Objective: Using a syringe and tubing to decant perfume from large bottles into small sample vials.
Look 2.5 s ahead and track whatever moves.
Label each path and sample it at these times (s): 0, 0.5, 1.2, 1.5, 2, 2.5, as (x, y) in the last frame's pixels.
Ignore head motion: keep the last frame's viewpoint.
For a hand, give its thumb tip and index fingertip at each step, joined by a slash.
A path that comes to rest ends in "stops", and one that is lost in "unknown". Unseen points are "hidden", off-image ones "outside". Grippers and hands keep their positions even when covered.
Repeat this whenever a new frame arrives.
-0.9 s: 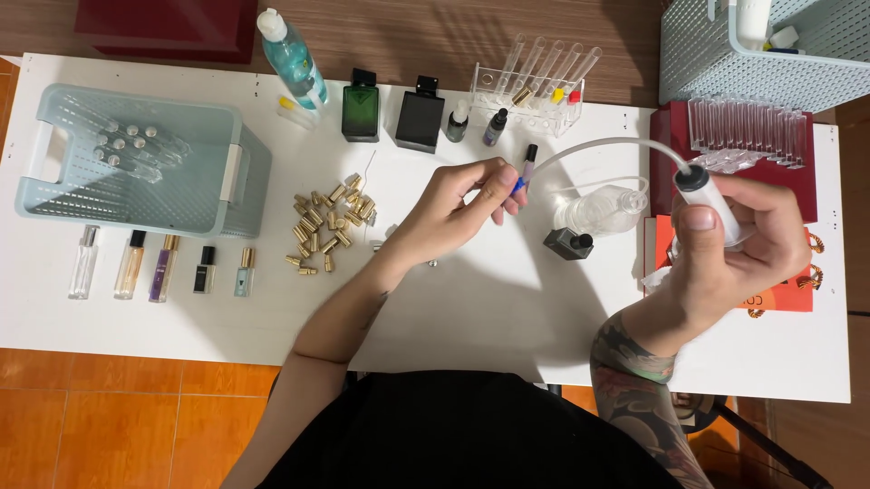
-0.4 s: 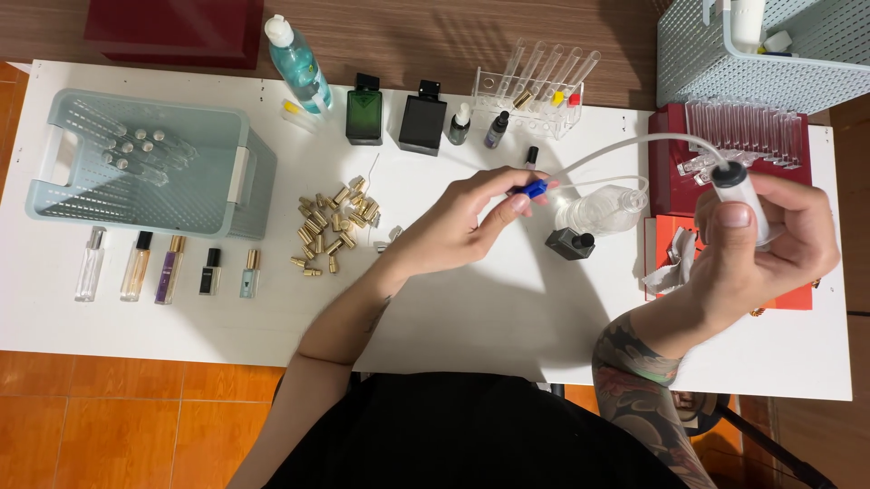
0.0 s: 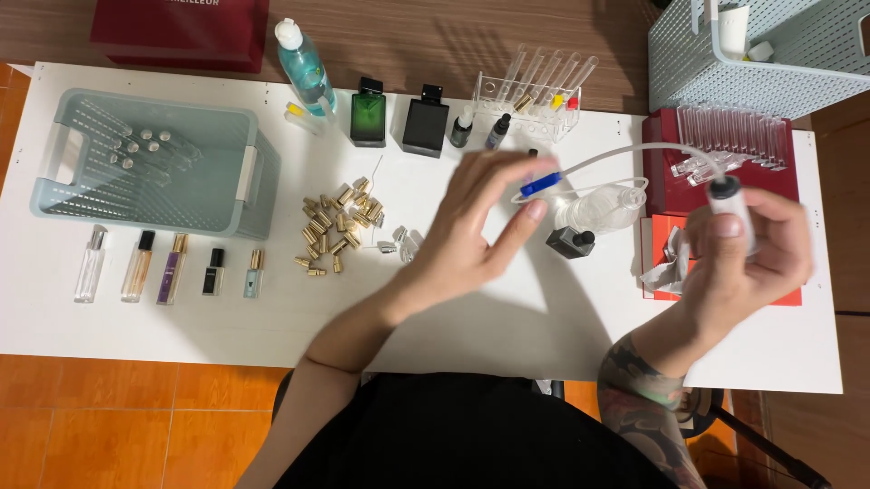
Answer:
plastic syringe with clear tubing and blue tip: (729, 215) (572, 207) (539, 194) (533, 194) (533, 194) (550, 192)
left hand: (544, 208)/(553, 162) (550, 177)/(588, 191) (517, 144)/(546, 173) (512, 136)/(539, 165) (509, 130)/(538, 160) (518, 132)/(550, 157)
right hand: (727, 211)/(726, 204) (581, 237)/(606, 208) (544, 241)/(548, 250) (542, 258)/(548, 270) (543, 269)/(550, 280) (577, 269)/(585, 281)

